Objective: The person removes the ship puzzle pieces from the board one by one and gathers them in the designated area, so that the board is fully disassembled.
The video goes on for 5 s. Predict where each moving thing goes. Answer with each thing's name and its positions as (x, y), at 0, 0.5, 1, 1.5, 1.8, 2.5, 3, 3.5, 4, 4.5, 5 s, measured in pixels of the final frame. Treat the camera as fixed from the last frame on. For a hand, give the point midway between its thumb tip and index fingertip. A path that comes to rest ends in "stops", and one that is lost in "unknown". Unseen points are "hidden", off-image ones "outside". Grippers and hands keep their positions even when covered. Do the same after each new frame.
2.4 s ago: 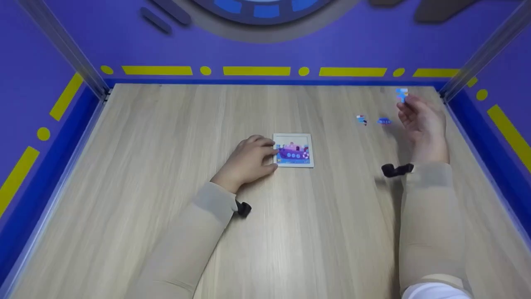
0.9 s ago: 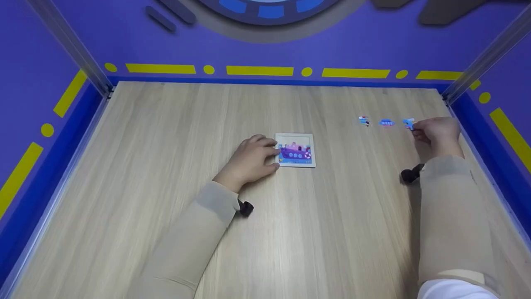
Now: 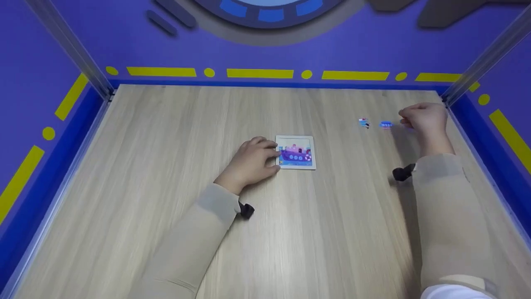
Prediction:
right hand: (400, 115) (362, 103) (327, 112) (309, 126) (300, 138) (292, 153) (291, 155) (292, 156) (293, 154) stops

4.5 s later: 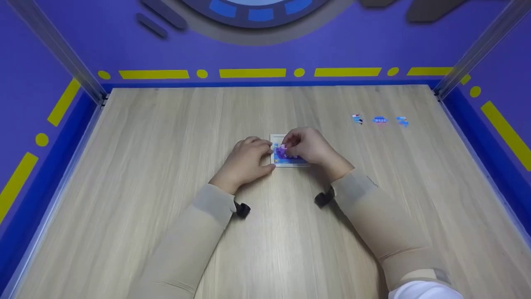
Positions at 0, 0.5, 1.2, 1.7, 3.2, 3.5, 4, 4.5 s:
purple ship bow puzzle piece: (280, 150) (281, 147) (301, 140) (336, 131) (363, 133) stops
right hand: (288, 152) (288, 149) (308, 142) (341, 134) (369, 135) (370, 134) (368, 132) (351, 125)

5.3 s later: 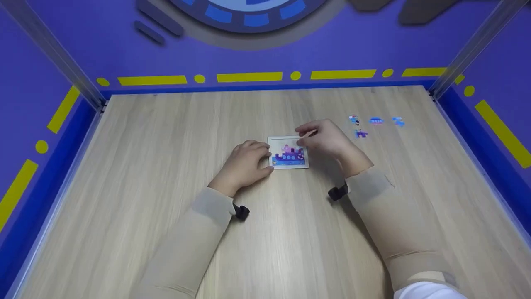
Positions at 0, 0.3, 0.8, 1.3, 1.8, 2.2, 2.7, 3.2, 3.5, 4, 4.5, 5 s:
pink ship cabin puzzle piece: (288, 151) (288, 151) (288, 151) (287, 151) (287, 149) (286, 149) (287, 148) (289, 146) (292, 146) (297, 138) (318, 126) (332, 121)
right hand: (299, 141) (291, 149) (291, 154) (291, 153) (292, 152) (291, 150) (293, 150) (297, 149) (298, 148) (303, 139) (324, 126) (339, 122)

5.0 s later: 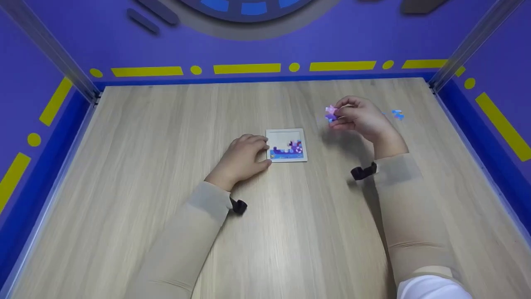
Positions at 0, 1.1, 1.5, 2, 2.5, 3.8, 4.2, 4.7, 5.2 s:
pink ship cabin puzzle piece: (331, 114) (369, 114) (377, 118) (380, 122) (380, 126) hidden (380, 127) stops
right hand: (338, 115) (374, 114) (382, 116) (385, 123) (385, 127) (350, 116) (326, 127) (305, 148) (302, 148)

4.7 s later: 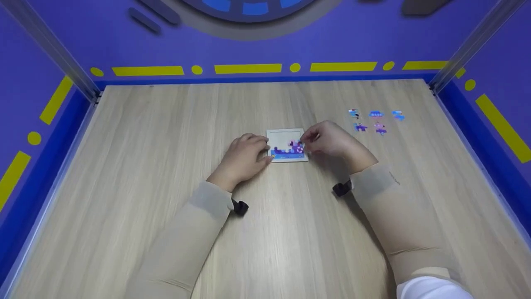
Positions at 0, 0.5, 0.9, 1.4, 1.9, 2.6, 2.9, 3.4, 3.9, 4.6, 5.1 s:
ship stern puzzle piece with lifebuoy: (297, 145) (297, 145) (297, 145) (297, 144) (297, 144) (297, 143) (297, 143) (297, 142) (300, 139) (312, 128) (351, 113)
right hand: (306, 148) (303, 149) (303, 150) (304, 150) (305, 147) (304, 146) (304, 146) (305, 146) (307, 141) (320, 129) (357, 115)

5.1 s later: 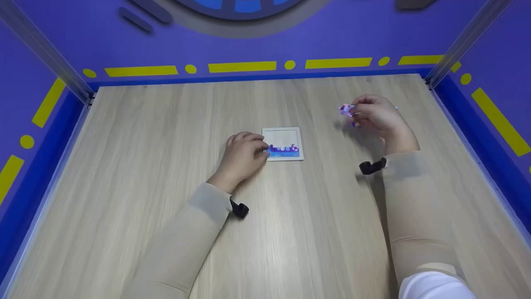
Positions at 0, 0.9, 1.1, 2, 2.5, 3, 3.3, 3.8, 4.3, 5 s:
ship stern puzzle piece with lifebuoy: (347, 110) (386, 110) (393, 112) (400, 125) stops
right hand: (353, 111) (391, 109) (397, 113) (406, 128) (405, 129) unknown

